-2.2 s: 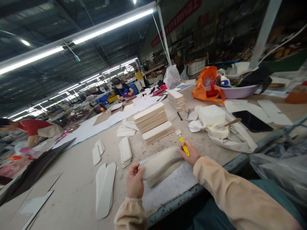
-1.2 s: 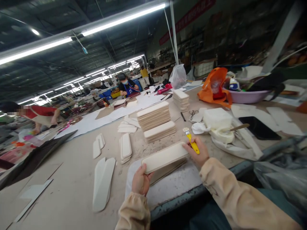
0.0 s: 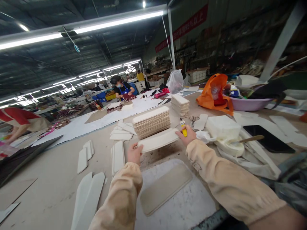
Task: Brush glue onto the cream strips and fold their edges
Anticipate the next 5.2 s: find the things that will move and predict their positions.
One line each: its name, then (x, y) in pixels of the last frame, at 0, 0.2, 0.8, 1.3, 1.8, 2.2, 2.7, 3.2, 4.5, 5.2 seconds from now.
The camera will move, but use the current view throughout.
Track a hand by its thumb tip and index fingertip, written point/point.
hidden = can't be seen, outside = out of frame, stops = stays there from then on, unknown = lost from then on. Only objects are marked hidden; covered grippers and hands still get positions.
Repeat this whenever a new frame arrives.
yellow-handled glue brush: (184, 130) (180, 126) (179, 127) (197, 154) (165, 189) (158, 194) (184, 176) (169, 191) (178, 206) (172, 200)
right hand: (176, 131)/(182, 130) (173, 126)/(178, 126) (172, 127)/(177, 126) (190, 155)/(192, 155) (162, 186)/(163, 191) (154, 191)/(156, 198) (180, 172)/(182, 179) (165, 186)/(168, 194) (176, 210)/(176, 210) unknown

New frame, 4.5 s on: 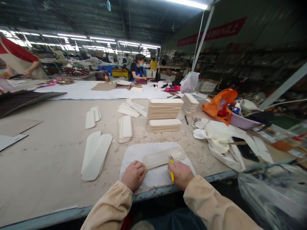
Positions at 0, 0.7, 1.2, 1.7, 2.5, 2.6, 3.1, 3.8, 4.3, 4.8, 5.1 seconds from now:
yellow-handled glue brush: (172, 169) (170, 163) (169, 159) (168, 157) (198, 155) (191, 157) (183, 164) (184, 169) (185, 168) (172, 173) (189, 163)

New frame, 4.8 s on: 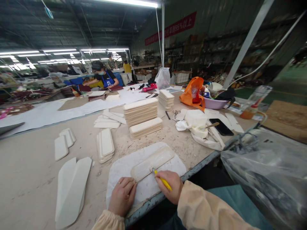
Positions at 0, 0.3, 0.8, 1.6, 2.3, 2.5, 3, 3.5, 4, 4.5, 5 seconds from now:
yellow-handled glue brush: (161, 178) (175, 160) (172, 160) (167, 169) (179, 161) (180, 160) (178, 161) (182, 155) (182, 143) (177, 143) (174, 146)
thin cream strip: (75, 192) (75, 192) (75, 192) (75, 192) (75, 192) (75, 192) (81, 182) (73, 180) (157, 168) (155, 159) (154, 162)
left hand: (136, 184)/(138, 185) (136, 184)/(138, 185) (136, 184)/(139, 184) (135, 183)/(139, 184) (89, 190)/(79, 186) (80, 199)/(76, 198) (74, 201)/(73, 196) (82, 193)/(81, 189) (145, 173)/(145, 174) (138, 167)/(134, 166) (134, 171)/(132, 168)
right hand: (160, 178)/(157, 178) (172, 161)/(168, 159) (170, 162)/(166, 160) (166, 171)/(162, 168) (175, 162)/(173, 158) (176, 162)/(173, 157) (174, 163)/(172, 158) (178, 159)/(175, 154) (175, 148)/(179, 145) (171, 146)/(174, 145) (170, 150)/(171, 148)

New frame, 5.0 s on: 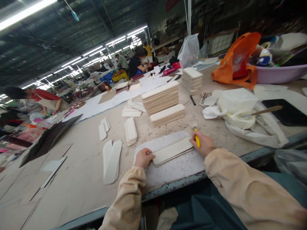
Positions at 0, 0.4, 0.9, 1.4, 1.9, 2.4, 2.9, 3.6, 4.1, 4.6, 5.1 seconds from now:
yellow-handled glue brush: (197, 137) (195, 138) (195, 138) (195, 140) (199, 137) (203, 132) (212, 128) (211, 128) (217, 128) stops
beige rounded backing strip: (174, 157) (174, 157) (174, 157) (174, 157) (174, 154) (178, 148) (202, 161) (207, 165) (211, 160) (208, 160) (200, 158)
thin cream strip: (173, 151) (173, 151) (173, 150) (172, 150) (173, 151) (177, 146) (201, 160) (206, 164) (210, 159) (207, 158) (199, 157)
left hand: (154, 156)/(152, 153) (153, 156)/(152, 155) (153, 156)/(153, 155) (153, 156)/(153, 154) (153, 156)/(154, 153) (169, 152)/(169, 144) (188, 156)/(183, 160) (195, 158)/(189, 164) (204, 179)/(202, 172) (204, 181)/(202, 174) (190, 175)/(188, 165)
right hand: (192, 140)/(193, 138) (192, 140)/(192, 139) (193, 140)/(191, 139) (193, 143)/(191, 142) (191, 144)/(194, 138) (193, 138)/(202, 135) (202, 131)/(209, 130) (202, 131)/(210, 131) (207, 127)/(214, 128) stops

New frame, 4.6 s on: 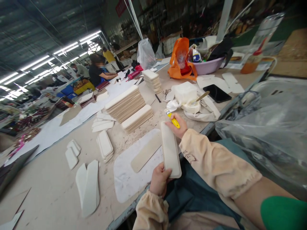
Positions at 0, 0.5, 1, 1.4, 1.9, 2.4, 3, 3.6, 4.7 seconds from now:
yellow-handled glue brush: (173, 119) (173, 119) (171, 120) (172, 121) (160, 111) (151, 101) (159, 105) (162, 137) (139, 158)
beige rounded backing strip: (171, 149) (165, 150) (161, 153) (159, 152) (141, 131) (135, 117) stops
thin cream strip: (170, 149) (164, 150) (161, 153) (158, 152) (140, 130) (134, 116) stops
left hand: (174, 169)/(174, 162) (163, 168)/(162, 159) (158, 170)/(156, 160) (154, 166)/(153, 164) (126, 138)/(126, 140) (122, 121)/(120, 123) (126, 138)/(123, 135) (137, 175)/(137, 168) (134, 182)/(137, 177)
right hand: (166, 122)/(172, 121) (165, 124)/(171, 121) (164, 124)/(170, 121) (164, 124)/(170, 122) (153, 114)/(159, 113) (145, 103)/(149, 101) (154, 109)/(158, 108) (160, 142)/(161, 141) (135, 157)/(140, 158)

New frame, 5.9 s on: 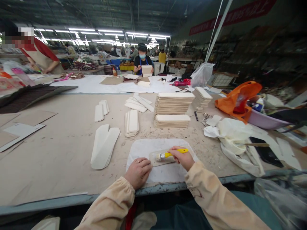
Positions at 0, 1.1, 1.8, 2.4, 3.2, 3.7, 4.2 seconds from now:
yellow-handled glue brush: (171, 153) hidden (262, 144) (273, 148) (272, 150) (267, 150) hidden

